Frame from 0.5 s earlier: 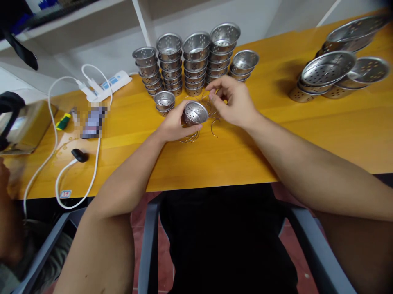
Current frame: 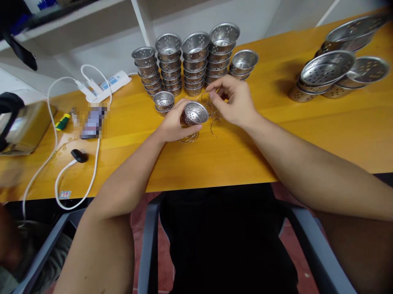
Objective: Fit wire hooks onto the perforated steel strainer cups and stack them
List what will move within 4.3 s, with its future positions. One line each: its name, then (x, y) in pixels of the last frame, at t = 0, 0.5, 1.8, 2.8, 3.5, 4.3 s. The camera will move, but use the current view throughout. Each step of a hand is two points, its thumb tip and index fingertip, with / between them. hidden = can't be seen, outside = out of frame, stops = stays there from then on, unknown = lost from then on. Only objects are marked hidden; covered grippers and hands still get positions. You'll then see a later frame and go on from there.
perforated steel strainer cup: (195, 114) (196, 116) (196, 115) (193, 109) (192, 108) (186, 106)
left hand: (204, 131)/(198, 106) (204, 133)/(199, 108) (205, 133)/(200, 107) (202, 125)/(195, 98) (201, 123)/(191, 95) (200, 123)/(186, 90)
right hand: (201, 93)/(201, 89) (198, 103)/(200, 104) (202, 97)/(205, 100) (207, 88)/(210, 92) (202, 92)/(208, 95) (200, 94)/(205, 94)

